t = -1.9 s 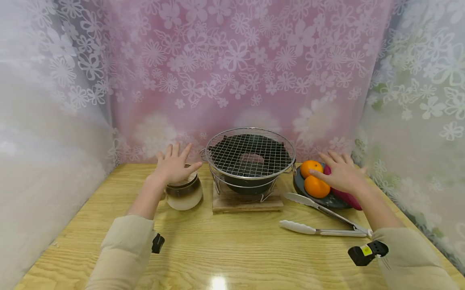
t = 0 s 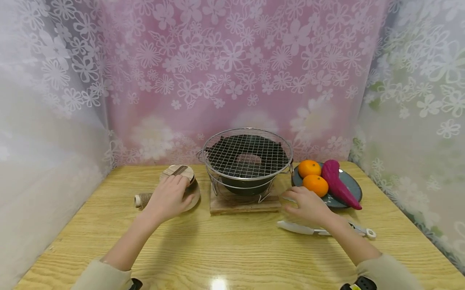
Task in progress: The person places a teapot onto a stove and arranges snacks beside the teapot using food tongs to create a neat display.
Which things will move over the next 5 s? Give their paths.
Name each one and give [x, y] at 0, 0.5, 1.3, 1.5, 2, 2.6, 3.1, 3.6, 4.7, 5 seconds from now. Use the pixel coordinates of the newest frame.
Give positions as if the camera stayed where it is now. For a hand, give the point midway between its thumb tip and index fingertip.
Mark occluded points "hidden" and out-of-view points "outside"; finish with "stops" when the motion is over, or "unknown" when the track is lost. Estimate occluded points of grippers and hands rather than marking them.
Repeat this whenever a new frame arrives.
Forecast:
ceramic teapot with wooden lid: [182, 188] [182, 188] [182, 188] [182, 188] [182, 188] [182, 188] [180, 188] [180, 188] [167, 167] [169, 160]
left hand: [196, 191] [180, 194] [160, 199] [157, 201] [157, 202] [156, 200] [156, 200] [156, 201] [146, 186] [146, 177]
right hand: [286, 201] [276, 206] [274, 205] stops

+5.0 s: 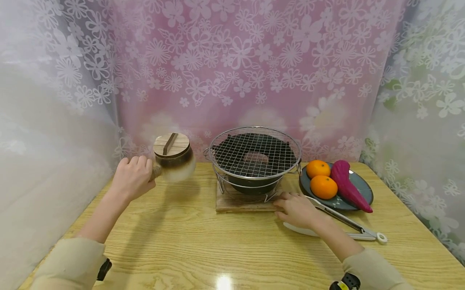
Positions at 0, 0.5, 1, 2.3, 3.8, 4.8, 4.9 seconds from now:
ceramic teapot with wooden lid: [174, 158] [178, 145] [183, 131] [218, 121] [240, 128] stops
left hand: [153, 174] [156, 162] [163, 149] [197, 134] [220, 137] stops

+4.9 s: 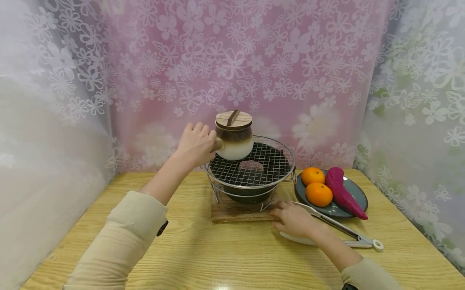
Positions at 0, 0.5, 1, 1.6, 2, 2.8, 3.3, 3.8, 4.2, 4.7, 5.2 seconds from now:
white-tipped metal tongs: [333, 229] [333, 229] [333, 229] [333, 229] [333, 229] [333, 229] [333, 229] [333, 229] [319, 230] stops
left hand: [216, 147] [221, 146] [215, 165] [214, 201] [218, 210] [229, 215] [231, 219] stops
right hand: [276, 219] [277, 219] [279, 220] [288, 216] [301, 217] [319, 227] [325, 230] stops

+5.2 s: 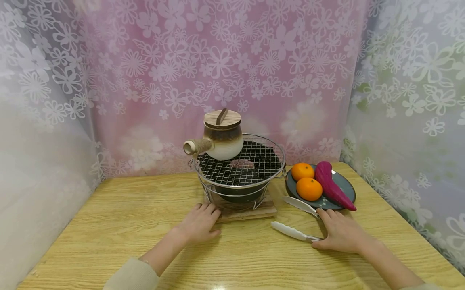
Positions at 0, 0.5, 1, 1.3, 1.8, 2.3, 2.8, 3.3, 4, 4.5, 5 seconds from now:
white-tipped metal tongs: [318, 228] [319, 231] [323, 224] [324, 223] [330, 220] [336, 209] [343, 205] [342, 204] [337, 202] stops
right hand: [317, 227] [321, 231] [327, 224] [325, 226] [333, 223] [338, 214] [349, 210] [348, 210] [345, 208] stops

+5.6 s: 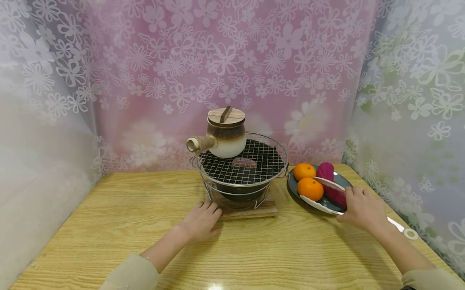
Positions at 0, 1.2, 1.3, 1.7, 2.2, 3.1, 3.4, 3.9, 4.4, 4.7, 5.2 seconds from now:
white-tipped metal tongs: [341, 202] [344, 196] [344, 196] [346, 193] [346, 189] [349, 185] [350, 183] [351, 181] [351, 179] [351, 177] [351, 176]
orange: [310, 189] [311, 182] [311, 182] [312, 178] [312, 175] [314, 170] [314, 168] [314, 165] [314, 163] [314, 161] [313, 159]
right hand: [346, 207] [348, 199] [349, 198] [350, 196] [349, 190] [353, 188] [354, 187] [354, 185] [355, 182] stops

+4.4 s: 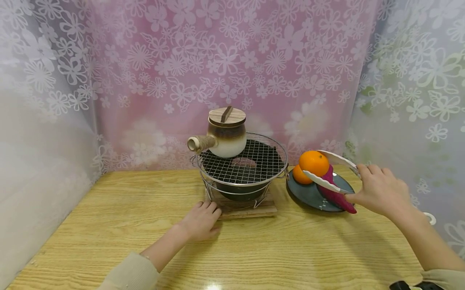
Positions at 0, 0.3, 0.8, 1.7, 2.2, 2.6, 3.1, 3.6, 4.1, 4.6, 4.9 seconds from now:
white-tipped metal tongs: [350, 180] [350, 178] [350, 176] [348, 172] [345, 170] [343, 170] [341, 170] [339, 170] [337, 169] [332, 168] [328, 169]
orange: [314, 164] [314, 162] [313, 160] [310, 156] [307, 154] [304, 154] [302, 153] [299, 153] [297, 153] [291, 153] [287, 154]
right hand: [354, 183] [354, 181] [354, 179] [352, 174] [349, 173] [346, 173] [343, 172] [342, 171] [340, 171] [336, 170] [332, 170]

